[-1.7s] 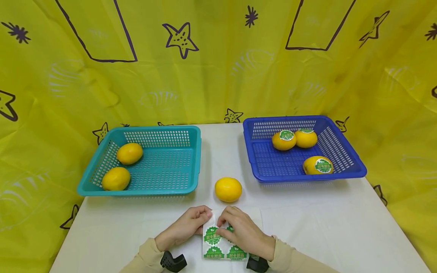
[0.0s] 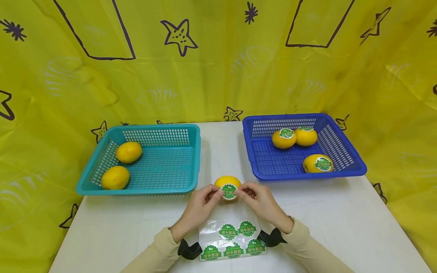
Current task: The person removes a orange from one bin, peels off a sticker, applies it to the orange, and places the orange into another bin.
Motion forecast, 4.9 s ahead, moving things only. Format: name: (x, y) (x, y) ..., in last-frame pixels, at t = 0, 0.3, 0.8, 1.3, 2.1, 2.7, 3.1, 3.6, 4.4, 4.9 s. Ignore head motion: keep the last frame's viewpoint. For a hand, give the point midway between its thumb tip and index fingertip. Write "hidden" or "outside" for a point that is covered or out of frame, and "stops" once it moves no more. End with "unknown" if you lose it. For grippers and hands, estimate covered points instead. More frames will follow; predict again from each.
yellow-orange citrus fruit: (227, 187) (227, 187) (228, 188) (227, 188) (227, 189) (227, 189) (227, 189) (227, 189) (229, 191) (255, 179)
round green sticker: (229, 192) (230, 188) (228, 188) (227, 189) (228, 193) (227, 191) (228, 192) (229, 191) (230, 194) (252, 180)
left hand: (226, 195) (225, 191) (223, 191) (223, 193) (227, 182) (226, 182) (226, 185) (230, 188) (228, 187) (249, 173)
right hand: (239, 194) (239, 190) (239, 189) (240, 190) (233, 183) (232, 184) (233, 187) (235, 187) (240, 187) (292, 172)

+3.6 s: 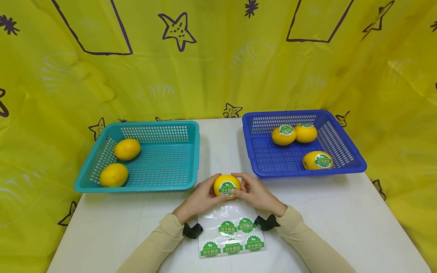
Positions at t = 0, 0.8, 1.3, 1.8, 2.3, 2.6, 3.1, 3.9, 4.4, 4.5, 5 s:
yellow-orange citrus fruit: (227, 187) (228, 188) (253, 177) (283, 144) (286, 154) (290, 159) (292, 159) (288, 160) stops
round green sticker: (228, 189) (229, 192) (251, 178) (285, 143) (293, 153) (296, 157) (295, 158) stops
left hand: (229, 185) (227, 184) (248, 171) (280, 140) (290, 149) (292, 157) (294, 159) (292, 146) (248, 150) (228, 152) (108, 159)
right hand: (235, 185) (240, 185) (292, 170) (370, 152) (364, 156) (365, 157) (365, 156) (365, 156) (366, 147) (362, 142) (272, 128)

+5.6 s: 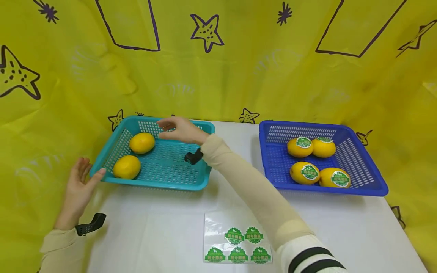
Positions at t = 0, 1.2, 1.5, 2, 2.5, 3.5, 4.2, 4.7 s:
yellow-orange citrus fruit: (142, 143) (141, 147) (140, 142) (173, 156) (219, 186) (235, 192) stops
left hand: (93, 164) (105, 170) (104, 171) (105, 171) (106, 171) (97, 173) (214, 217) (223, 223)
right hand: (161, 131) (145, 144) (143, 140) (177, 154) (225, 184) (241, 189) (257, 203) (242, 230)

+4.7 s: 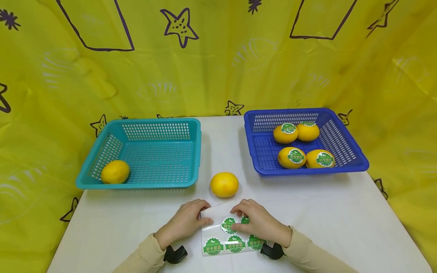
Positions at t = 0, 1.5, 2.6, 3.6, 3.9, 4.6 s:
round green sticker: (229, 225) (232, 224) (229, 196) (225, 184) (224, 185) (226, 188)
left hand: (215, 217) (212, 218) (224, 197) (220, 185) (220, 184) (223, 178)
right hand: (234, 222) (231, 226) (238, 198) (235, 186) (236, 186) (235, 182)

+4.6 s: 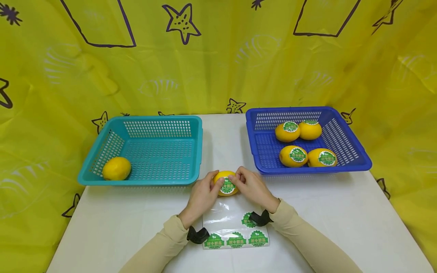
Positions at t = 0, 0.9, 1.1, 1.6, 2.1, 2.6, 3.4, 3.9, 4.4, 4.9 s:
yellow-orange citrus fruit: (226, 183) (226, 184) (225, 183) (225, 184) (227, 185) (240, 178) (280, 130) (272, 135) stops
round green sticker: (227, 186) (228, 187) (227, 186) (226, 187) (228, 187) (240, 179) (282, 126) (278, 134) hidden hidden
left hand: (224, 176) (226, 182) (226, 182) (225, 184) (227, 186) (240, 179) (281, 127) (278, 134) (276, 135) (276, 130)
right hand: (236, 180) (237, 188) (238, 188) (239, 187) (254, 192) (328, 166) (365, 154) stops

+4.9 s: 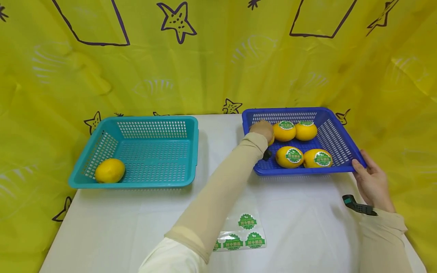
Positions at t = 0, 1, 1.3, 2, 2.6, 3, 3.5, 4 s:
left hand: (272, 131) (198, 153) (151, 165) (61, 178) (74, 178) (80, 177) stops
right hand: (363, 155) (365, 147) (325, 133) (146, 152) (110, 166) (109, 168) (113, 169) (118, 167)

